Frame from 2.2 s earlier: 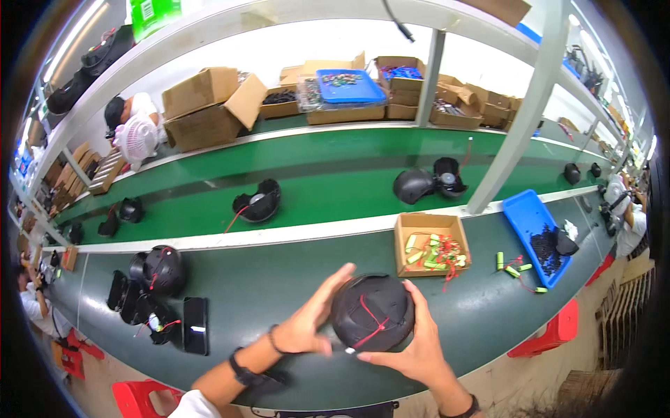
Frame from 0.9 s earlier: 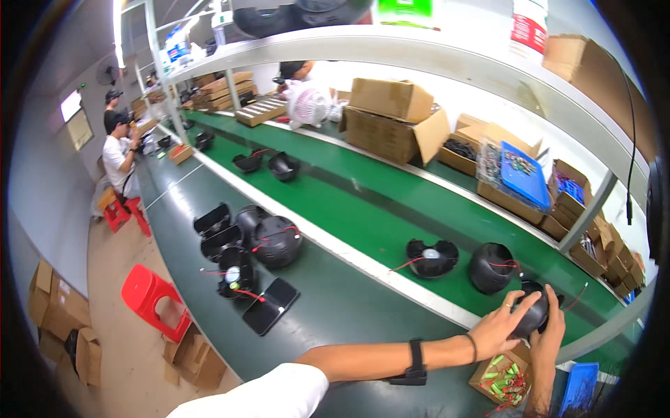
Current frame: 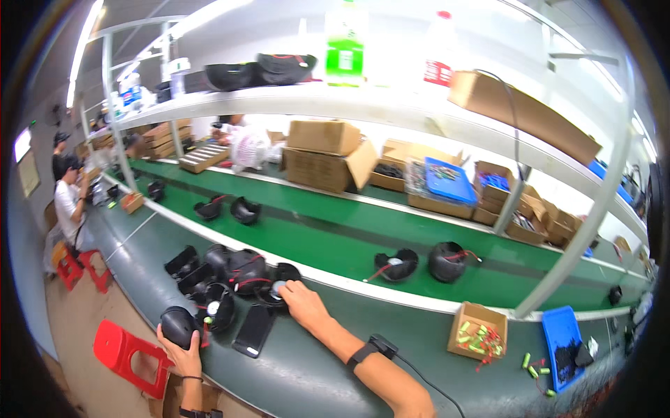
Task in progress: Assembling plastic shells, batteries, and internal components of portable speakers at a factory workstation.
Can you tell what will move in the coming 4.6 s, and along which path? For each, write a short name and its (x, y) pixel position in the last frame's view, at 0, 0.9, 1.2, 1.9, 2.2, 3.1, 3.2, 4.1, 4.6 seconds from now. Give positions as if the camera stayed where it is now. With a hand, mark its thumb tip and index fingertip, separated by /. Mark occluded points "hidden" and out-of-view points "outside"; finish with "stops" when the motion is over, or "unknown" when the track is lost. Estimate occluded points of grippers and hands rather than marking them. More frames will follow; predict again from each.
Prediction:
plain black half shell: (178, 326) (201, 320) stops
black half shell with speaker driver: (396, 265) (406, 336) (405, 349) (412, 353) (411, 354) (400, 357) (399, 359) (387, 360) (391, 357)
green battery with red wire: (551, 393) (551, 393) (551, 393) (544, 405) (539, 408) (385, 372) (387, 369) (374, 362) (376, 359)
left hand: (195, 335)/(160, 323) (393, 366)/(395, 314) (376, 371)/(382, 327) (370, 379)/(382, 327) (375, 380)/(390, 334) (377, 385)/(396, 341) (373, 385)/(397, 341) (367, 367)/(363, 362) (364, 376)/(365, 370)
right hand: (288, 299)/(282, 291) (400, 359)/(412, 352) (508, 354)/(510, 348) (544, 412)/(548, 397) (537, 414)/(543, 406) (385, 390)/(388, 377) (386, 388)/(397, 364) (376, 381)/(394, 351) (375, 376)/(398, 348)

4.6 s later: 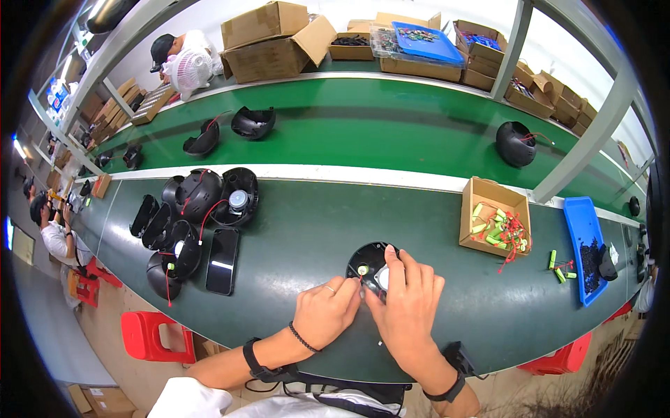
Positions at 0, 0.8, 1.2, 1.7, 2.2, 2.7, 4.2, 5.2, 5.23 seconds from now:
black half shell with speaker driver: (375, 270) (382, 270) (388, 268) (384, 243) (377, 234) (370, 232) (350, 275) (343, 282) (342, 282)
plain black half shell: (252, 122) (252, 122) (252, 122) (252, 122) (252, 122) (252, 122) (372, 247) (355, 217) (354, 218)
green battery with red wire: (363, 270) (368, 263) (374, 260) (364, 232) (364, 237) (355, 250) (358, 245) hidden hidden
left hand: (356, 292)/(354, 285) (349, 312)/(361, 285) (356, 302)/(348, 245) (372, 255)/(366, 204) (370, 257)/(357, 201) (369, 256)/(336, 211) (359, 260)/(359, 228) (349, 239)/(376, 246) (348, 239)/(377, 246)
right hand: (368, 290)/(390, 250) (370, 281)/(401, 244) (377, 281)/(412, 241) (397, 270)/(405, 254) (398, 267)/(402, 263) (389, 257)/(388, 260) (378, 315)/(433, 257) (354, 331)/(387, 245) (353, 330)/(387, 244)

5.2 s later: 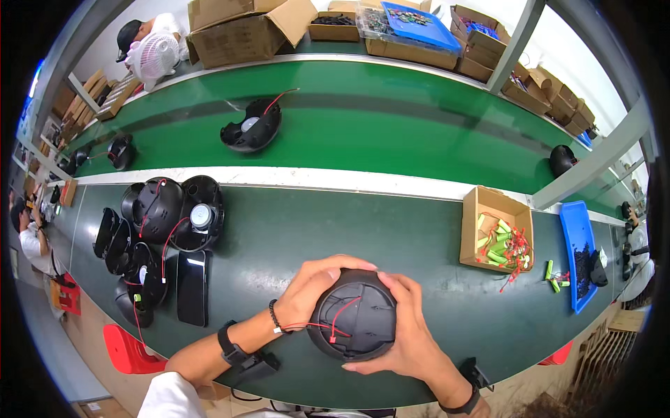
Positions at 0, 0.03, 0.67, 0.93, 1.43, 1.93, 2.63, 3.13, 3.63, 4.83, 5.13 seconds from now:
black half shell with speaker driver: (333, 316) (332, 316) (337, 312) (353, 333) (362, 398) (362, 365) (375, 362) (392, 364) (377, 364) (388, 336) (369, 329)
plain black half shell: (374, 316) (373, 316) (379, 319) (400, 337) (402, 405) (400, 373) (408, 365) (419, 366) (413, 369) (408, 341) (389, 337)
left hand: (339, 268)/(370, 269) (338, 268)/(370, 268) (304, 235)/(337, 234) (304, 243)/(347, 246) (359, 383)/(378, 305) (360, 382)/(371, 308) (337, 386)/(352, 301) (345, 382)/(354, 300) (360, 376)/(363, 302) (344, 411)/(347, 339) (334, 409)/(333, 338)
right hand: (348, 365)/(385, 272) (347, 364)/(385, 272) (327, 349)/(419, 268) (334, 337)/(430, 263) (343, 383)/(391, 304) (394, 364)/(381, 315) (335, 368)/(382, 305) (352, 364)/(369, 313) (390, 358)/(380, 311) (357, 398)/(383, 312) (354, 401)/(379, 313)

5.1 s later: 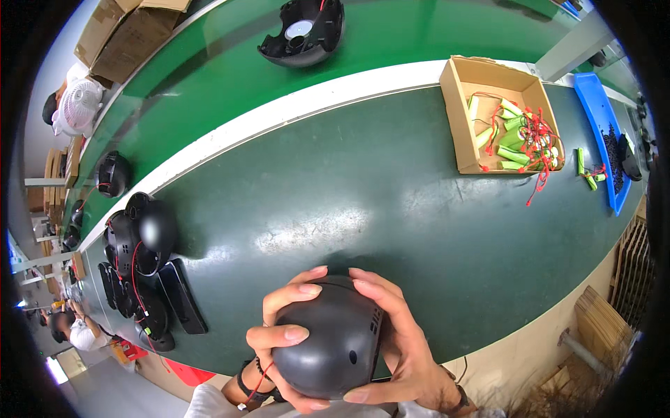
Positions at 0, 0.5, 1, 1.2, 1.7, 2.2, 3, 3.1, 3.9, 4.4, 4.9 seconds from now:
black half shell with speaker driver: (311, 338) (242, 415) outside outside outside (237, 44) (153, 49) stops
plain black half shell: (349, 340) (294, 414) outside outside outside (229, 52) (144, 66) stops
black half shell with speaker driver: (301, 33) (301, 33) (301, 33) (301, 33) (301, 33) (400, 12) (343, 256) (341, 259) (345, 271) (351, 278) (182, 240)
green battery with red wire: hidden hidden hidden hidden hidden hidden hidden hidden (318, 303) (234, 276) (184, 255)
left hand: (332, 401)/(292, 336) (349, 385)/(317, 310) (366, 410)/(267, 284) (388, 387)/(285, 303) (351, 297)/(275, 180) (273, 69)/(204, 59) (348, 269)/(289, 196) (348, 271)/(290, 199) (357, 282)/(308, 208) (362, 286)/(321, 215) (229, 250)/(156, 249)
right hand: (344, 398)/(355, 279) (339, 376)/(342, 306) (479, 293)/(436, 247) (442, 277)/(420, 251) (387, 361)/(487, 277) (394, 54)/(386, 21) (471, 86)/(470, 75) (469, 85)/(468, 74) (338, 299)/(338, 296) (359, 301)/(333, 285) (216, 186)/(195, 108)

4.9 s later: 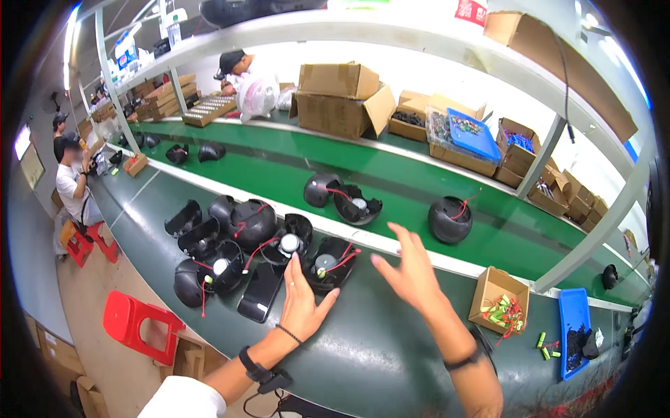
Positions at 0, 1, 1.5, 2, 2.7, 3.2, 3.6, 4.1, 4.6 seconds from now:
green battery with red wire: (321, 273) (333, 284) stops
black half shell with speaker driver: (358, 206) (448, 334) (416, 324) (409, 333) (417, 329) (417, 324) (415, 340) (401, 340) (403, 340)
green battery with red wire: hidden hidden hidden (455, 335) (415, 351) (401, 351) (393, 346) (375, 340) (380, 342)
left hand: (334, 293)/(293, 254) (399, 364)/(416, 305) (407, 355)/(416, 309) (404, 347)/(408, 304) (396, 359)/(414, 309) (393, 361)/(416, 315) (380, 348)/(417, 314) (378, 346)/(369, 334) (370, 350)/(369, 345)
right hand: (376, 260)/(394, 224) (483, 335)/(487, 321) (496, 298)/(499, 287) (456, 338)/(463, 318) (410, 358)/(425, 353) (396, 365)/(407, 353) (400, 360)/(424, 325) (379, 360)/(399, 321) (382, 362)/(408, 320)

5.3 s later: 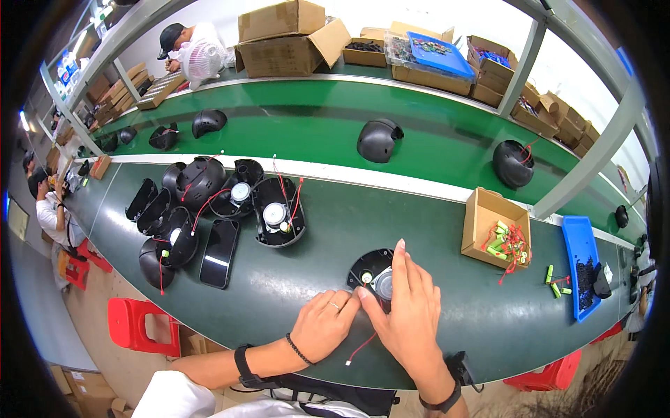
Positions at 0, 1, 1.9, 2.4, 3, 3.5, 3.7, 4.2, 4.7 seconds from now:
black half shell with speaker driver: (377, 278) (385, 250) (374, 243) (350, 280) (360, 285) (363, 289) (360, 287) (361, 282) (362, 247)
green battery with red wire: (366, 278) (369, 247) (349, 221) (362, 256) (380, 264) hidden hidden hidden hidden
plain black half shell: (378, 140) (378, 140) (378, 140) (428, 152) (399, 278) (399, 270) (397, 267) (399, 269) (392, 260)
left hand: (347, 312)/(355, 298) (373, 264)/(366, 209) (340, 225)/(357, 220) (357, 261)/(362, 245) (375, 267)/(385, 242) (379, 274)/(392, 252) (368, 254)/(391, 249) (374, 252)/(395, 240) (351, 221)/(376, 225)
right hand: (368, 293)/(405, 244) (407, 275)/(410, 265) (355, 296)/(356, 283) (444, 151)/(426, 130) (394, 291)/(404, 257) (394, 285)/(400, 255) (403, 278)/(400, 256) (409, 273)/(404, 248) (342, 295)/(420, 229)

